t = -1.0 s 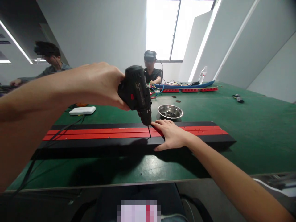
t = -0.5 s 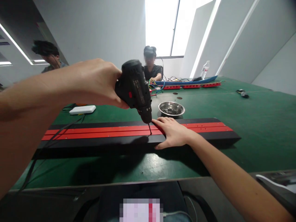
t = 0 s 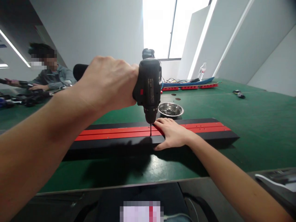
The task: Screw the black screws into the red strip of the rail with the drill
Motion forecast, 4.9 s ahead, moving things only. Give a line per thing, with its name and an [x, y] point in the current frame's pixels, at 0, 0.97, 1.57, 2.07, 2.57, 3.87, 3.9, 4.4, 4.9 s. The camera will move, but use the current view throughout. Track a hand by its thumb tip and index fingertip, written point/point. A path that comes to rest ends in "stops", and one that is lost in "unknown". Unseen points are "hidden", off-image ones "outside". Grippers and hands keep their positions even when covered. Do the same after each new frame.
black cordless drill: [147, 85] [149, 84] [138, 88] [117, 93] [122, 109] [122, 113] stops
left hand: [147, 95]/[135, 84] [148, 94]/[133, 83] [134, 104]/[123, 95] [121, 101]/[120, 103] [129, 113]/[129, 117] [127, 119]/[128, 121] stops
right hand: [157, 150]/[150, 123] [157, 149]/[150, 123] [158, 132]/[153, 118] [168, 115]/[170, 115] [169, 113]/[170, 114] [163, 102]/[162, 107] [164, 102]/[163, 107] [167, 100]/[167, 107] [168, 99]/[168, 108]

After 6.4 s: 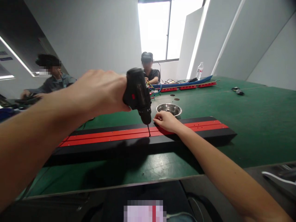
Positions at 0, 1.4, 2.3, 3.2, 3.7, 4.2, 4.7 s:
right hand: [154, 120]/[155, 122] [170, 111]/[170, 110] [165, 114]/[166, 115] [163, 101]/[163, 104] stops

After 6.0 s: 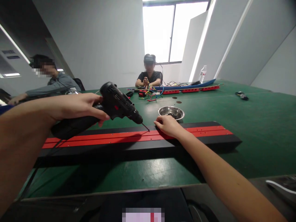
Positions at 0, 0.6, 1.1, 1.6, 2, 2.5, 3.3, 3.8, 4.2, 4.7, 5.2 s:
black cordless drill: [114, 105] [121, 98] [142, 92] [138, 92] [137, 92] [128, 98] [118, 114] [125, 121] stops
left hand: [103, 116]/[104, 107] [111, 103]/[111, 98] [145, 103]/[130, 90] [140, 106]/[126, 89] [140, 108]/[128, 93] [112, 90]/[118, 93] [125, 115]/[125, 117] [129, 125]/[131, 127] stops
right hand: [154, 123]/[156, 125] [154, 123]/[156, 126] [154, 123]/[156, 126] [153, 124]/[155, 126] [154, 123]/[155, 125] [156, 122]/[156, 123] [169, 120]/[170, 120] [168, 119]/[169, 120] [167, 113]/[170, 116] [165, 111]/[164, 113] [165, 111]/[164, 115]

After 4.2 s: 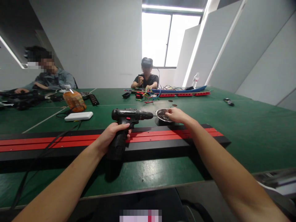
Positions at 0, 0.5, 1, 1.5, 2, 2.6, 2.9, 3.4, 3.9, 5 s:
black cordless drill: [125, 121] [125, 121] [125, 120] [126, 121] [125, 120] [125, 120] [125, 119] [123, 112] [114, 110] hidden
small black screw: hidden [163, 113] [164, 113] [163, 114] [163, 114] [163, 114] [163, 112] [160, 125] [153, 139] hidden
left hand: [130, 126]/[131, 129] [131, 126]/[131, 128] [131, 126]/[131, 129] [131, 126]/[131, 129] [130, 126]/[130, 129] [130, 126]/[130, 130] [133, 128]/[131, 131] [127, 126]/[122, 125] [106, 124]/[104, 112] unknown
right hand: [165, 115]/[168, 118] [164, 113]/[163, 115] [164, 112]/[163, 116] [164, 113]/[164, 116] [164, 113]/[164, 117] [164, 113]/[164, 117] [164, 112]/[164, 115] [158, 118]/[159, 126] [157, 122]/[160, 127] [156, 122]/[160, 127]

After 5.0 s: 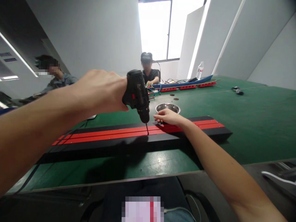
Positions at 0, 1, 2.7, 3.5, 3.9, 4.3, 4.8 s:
black cordless drill: hidden [138, 91] [136, 91] [131, 93] [119, 100] [116, 106] [121, 116]
right hand: [153, 117]/[158, 122] [164, 133]/[171, 133] [169, 135]/[169, 135] [167, 123]/[169, 124] [173, 110]/[171, 110] [167, 116]/[167, 116] [164, 112]/[167, 115]

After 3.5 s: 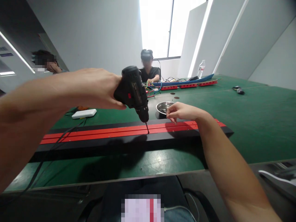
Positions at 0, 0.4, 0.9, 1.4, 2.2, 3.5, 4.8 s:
black cordless drill: [132, 90] [119, 97] [115, 104] [121, 114] stops
left hand: [129, 108]/[125, 91] [109, 110]/[112, 101] [120, 108]/[120, 112] [125, 117]/[126, 120] stops
right hand: [168, 122]/[170, 123] [174, 109]/[172, 108] [168, 114]/[168, 114] [165, 111]/[167, 113] [161, 104]/[162, 106] stops

